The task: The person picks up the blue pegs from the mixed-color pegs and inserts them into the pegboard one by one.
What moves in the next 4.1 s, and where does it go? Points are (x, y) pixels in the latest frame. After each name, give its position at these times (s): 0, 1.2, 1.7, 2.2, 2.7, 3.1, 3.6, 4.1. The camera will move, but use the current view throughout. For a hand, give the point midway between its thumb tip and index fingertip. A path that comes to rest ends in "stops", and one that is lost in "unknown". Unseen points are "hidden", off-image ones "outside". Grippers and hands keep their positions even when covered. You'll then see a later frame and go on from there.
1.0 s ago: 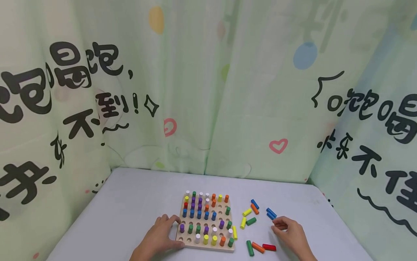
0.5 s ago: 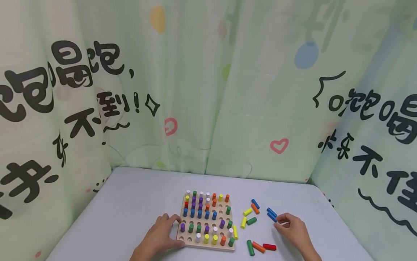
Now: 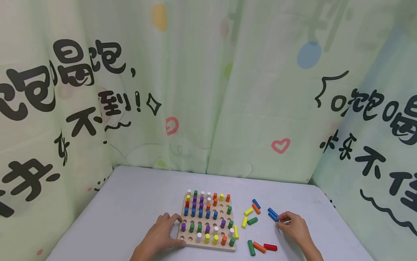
blue peg: (273, 217) (273, 217) (275, 218) (272, 217) (265, 213) (259, 212) (252, 210) (243, 209)
right hand: (281, 219) (279, 218) (281, 219) (279, 218) (271, 215) (265, 214) (260, 212) (251, 210)

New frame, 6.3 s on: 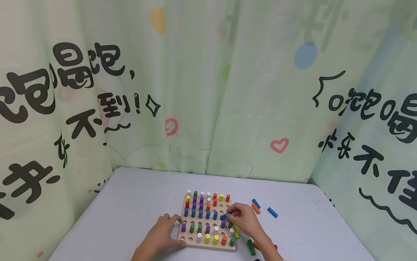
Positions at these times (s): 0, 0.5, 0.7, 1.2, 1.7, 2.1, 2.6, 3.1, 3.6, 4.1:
right hand: (232, 212) (229, 211) (229, 211) (234, 211) (242, 210) (249, 209) (257, 210) (264, 208) stops

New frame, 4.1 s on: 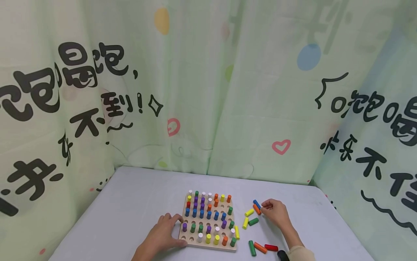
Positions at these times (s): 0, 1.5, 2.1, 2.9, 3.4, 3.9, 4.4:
blue peg: (257, 204) (255, 204) (258, 204) (259, 203) (255, 203) (251, 207) (244, 212)
right hand: (266, 206) (264, 205) (265, 207) (267, 206) (262, 205) (259, 209) (253, 212)

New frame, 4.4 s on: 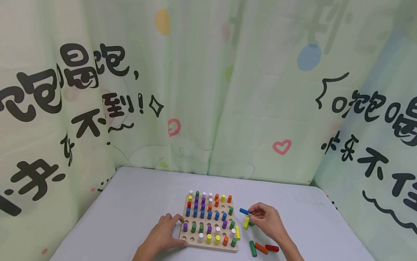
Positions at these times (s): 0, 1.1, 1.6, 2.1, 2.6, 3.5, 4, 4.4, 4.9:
blue peg: (245, 212) (234, 218) stops
right hand: (253, 212) (242, 214) (238, 213) (240, 212) (247, 213) (262, 218) (271, 217) (277, 215) (280, 213)

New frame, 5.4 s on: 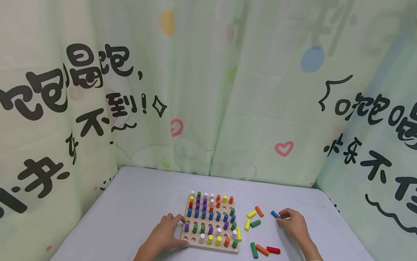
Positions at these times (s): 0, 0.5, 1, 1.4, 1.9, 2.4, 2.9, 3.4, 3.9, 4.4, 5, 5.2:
blue peg: (276, 215) (275, 215) (275, 214) (269, 210) (257, 209) (249, 209) (239, 207) (228, 208) (217, 208) (206, 209) (198, 212) (198, 212)
right hand: (282, 215) (282, 216) (281, 215) (275, 212) (264, 210) (256, 210) (246, 208) (235, 209) (224, 209) (213, 209) (208, 212) (207, 212)

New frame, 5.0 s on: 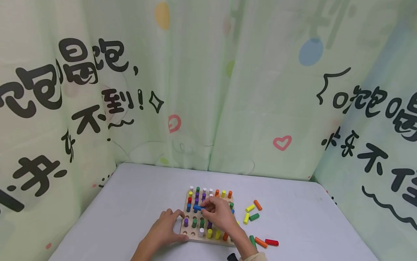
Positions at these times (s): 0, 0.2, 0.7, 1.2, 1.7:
blue peg: (197, 207) (197, 207) (191, 212) stops
right hand: (207, 207) (206, 207) (199, 209) stops

